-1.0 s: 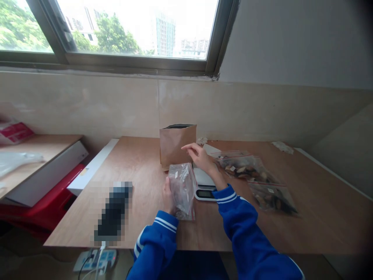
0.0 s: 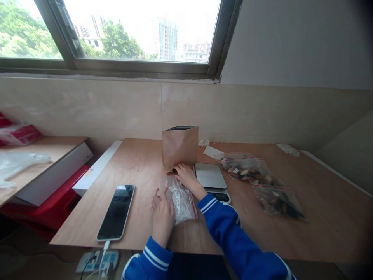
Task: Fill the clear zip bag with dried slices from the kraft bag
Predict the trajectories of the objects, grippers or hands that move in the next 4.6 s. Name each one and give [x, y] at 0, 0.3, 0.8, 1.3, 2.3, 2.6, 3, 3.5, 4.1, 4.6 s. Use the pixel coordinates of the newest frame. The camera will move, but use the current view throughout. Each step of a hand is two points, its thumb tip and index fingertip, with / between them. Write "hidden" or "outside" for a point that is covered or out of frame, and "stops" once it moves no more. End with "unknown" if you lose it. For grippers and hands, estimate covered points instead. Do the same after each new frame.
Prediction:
clear zip bag: [182, 201] [182, 200] [182, 196] [182, 195] [179, 213] stops
clear zip bag: [279, 203] [279, 203] [279, 203] [279, 203] [219, 203] [196, 207] [192, 193] [195, 194] [215, 197] [219, 196]
small dark dried slice: [174, 171] [176, 163] [177, 128] hidden hidden hidden hidden hidden hidden hidden
left hand: [169, 197]/[167, 188] [166, 196]/[168, 186] [177, 193]/[181, 183] [189, 204]/[189, 188] [207, 195]/[215, 198] [194, 193]/[194, 195] [202, 195]/[203, 208] [205, 200]/[204, 211] [198, 202]/[195, 217] [151, 189]/[150, 185]
right hand: [177, 174]/[174, 171] [176, 163]/[175, 164] [178, 127]/[177, 131] [216, 157]/[212, 156] [230, 207]/[219, 197] [207, 222]/[195, 204] [205, 204]/[202, 206] [207, 208]/[203, 208] [237, 197]/[233, 199] [245, 197]/[241, 200]

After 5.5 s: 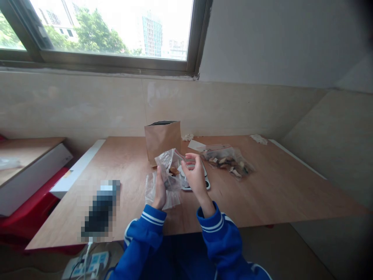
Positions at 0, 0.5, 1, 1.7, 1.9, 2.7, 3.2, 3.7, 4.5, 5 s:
clear zip bag: [170, 171] [164, 172] stops
bunch of brown dried slices: hidden hidden [165, 167] [153, 121] [155, 120] hidden hidden hidden hidden hidden
left hand: [160, 166]/[169, 164] [157, 167]/[163, 163] [154, 168]/[162, 164] [154, 169]/[159, 164] [154, 169]/[160, 164] [153, 169]/[159, 164] [155, 168]/[161, 165] stops
right hand: [183, 159]/[185, 157] [159, 170]/[158, 166] [163, 163]/[162, 163] [152, 120]/[151, 121] [155, 121]/[153, 121] [168, 144]/[161, 150] [165, 180]/[159, 174] [161, 177]/[159, 174] [161, 121]/[159, 118] [163, 124]/[162, 118]

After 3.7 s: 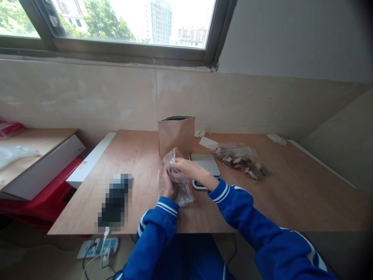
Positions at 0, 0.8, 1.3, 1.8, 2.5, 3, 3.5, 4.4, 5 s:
clear zip bag: [175, 167] [175, 168] [175, 167] [175, 168] [175, 168] [175, 173] [176, 169] [187, 172] [177, 181]
right hand: [173, 174]/[171, 171] [175, 115]/[174, 113] [178, 119]/[176, 112] [180, 119]/[181, 122] [177, 150]/[174, 156] [179, 187]/[180, 189] [182, 122]/[178, 123] [190, 157]/[188, 157] [225, 161]/[230, 153]

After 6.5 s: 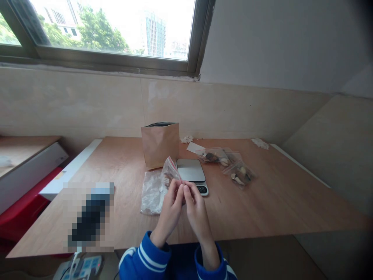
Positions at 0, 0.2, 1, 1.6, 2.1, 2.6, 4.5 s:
clear zip bag: [172, 174] [170, 176] [180, 178] [162, 172] [163, 172] [163, 174] [161, 175]
left hand: [184, 185]/[187, 191] [179, 184]/[183, 191] [155, 176]/[167, 179] [153, 168]/[165, 166] [155, 170]/[162, 166] [157, 170]/[165, 167] [152, 173]/[160, 170]
right hand: [186, 187]/[179, 184] [181, 190]/[175, 187] [196, 171]/[188, 173] [173, 163]/[175, 158] [161, 177]/[156, 163] [161, 172]/[161, 168] [157, 180]/[158, 181]

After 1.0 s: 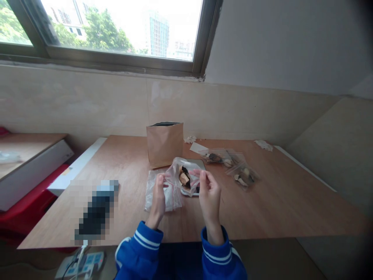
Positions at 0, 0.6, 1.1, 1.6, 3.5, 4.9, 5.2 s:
clear zip bag: [185, 177] [165, 171] [167, 171] [167, 173] [165, 174] [162, 172] [162, 172]
bunch of tan dried slices: hidden hidden hidden hidden [167, 177] [172, 157] [168, 120]
left hand: [160, 175]/[171, 178] [156, 167]/[168, 166] [159, 169]/[165, 165] [161, 169]/[168, 167] [156, 172]/[163, 169] stops
right hand: [200, 171]/[192, 173] [177, 162]/[179, 158] [165, 176]/[160, 162] [165, 171]/[165, 167] [161, 179]/[161, 179] [173, 157]/[168, 152] [168, 119]/[163, 116]

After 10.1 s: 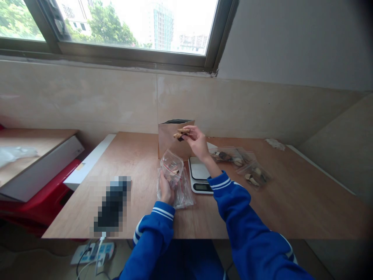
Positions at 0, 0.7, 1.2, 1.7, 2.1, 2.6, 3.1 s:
tan and black dried slices: [180, 135] [179, 122] hidden hidden hidden hidden hidden
dark-edged dried slice: [175, 172] [174, 172] [174, 172] [176, 156] [177, 141] [179, 119] [171, 122]
right hand: [181, 135]/[184, 129] [181, 121]/[178, 119] [175, 153]/[170, 157] [168, 183]/[167, 179] [171, 183]/[170, 183] [176, 121]/[173, 119] [170, 123]/[166, 123]

